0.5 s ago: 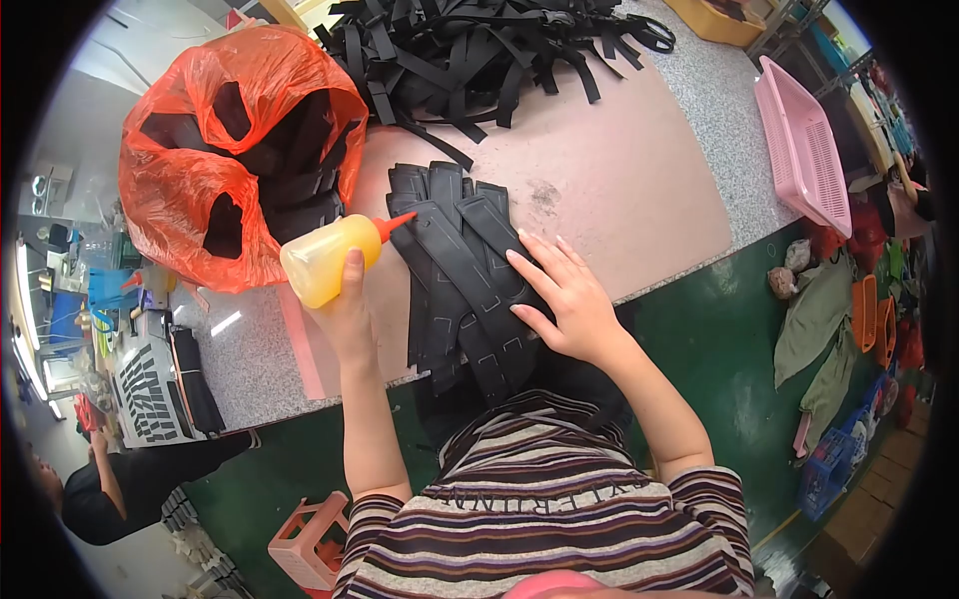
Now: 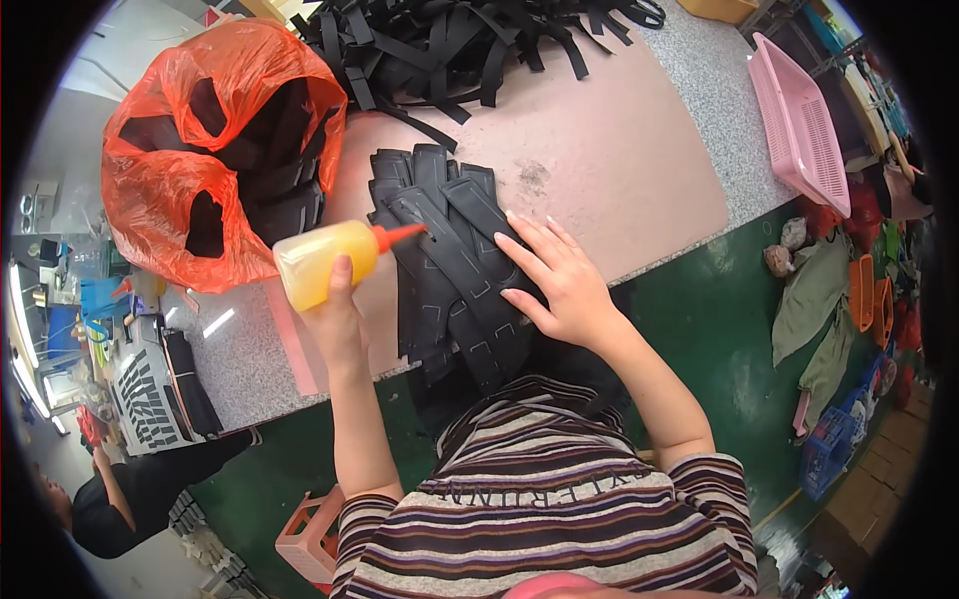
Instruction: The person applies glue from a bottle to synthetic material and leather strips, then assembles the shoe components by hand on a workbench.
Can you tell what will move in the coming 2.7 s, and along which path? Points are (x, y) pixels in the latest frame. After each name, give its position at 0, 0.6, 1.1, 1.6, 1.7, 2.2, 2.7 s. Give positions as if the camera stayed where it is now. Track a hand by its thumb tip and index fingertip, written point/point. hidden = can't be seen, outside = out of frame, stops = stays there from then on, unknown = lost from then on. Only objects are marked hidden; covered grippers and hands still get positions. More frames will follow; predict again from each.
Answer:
yellow glue bottle with red nozzle: (328, 262) (277, 306) (401, 347) (356, 214) (353, 204) (392, 222) (458, 279)
left hand: (338, 262)/(316, 242) (251, 341)/(286, 270) (441, 371)/(390, 305) (372, 206)/(340, 184) (370, 193)/(343, 176) (391, 213)/(376, 192) (501, 288)/(447, 234)
right hand: (512, 292)/(504, 235) (503, 274)/(503, 213) (506, 256)/(525, 213) (541, 278)/(563, 237) (542, 278)/(561, 242) (542, 277)/(559, 243) (542, 294)/(564, 247)

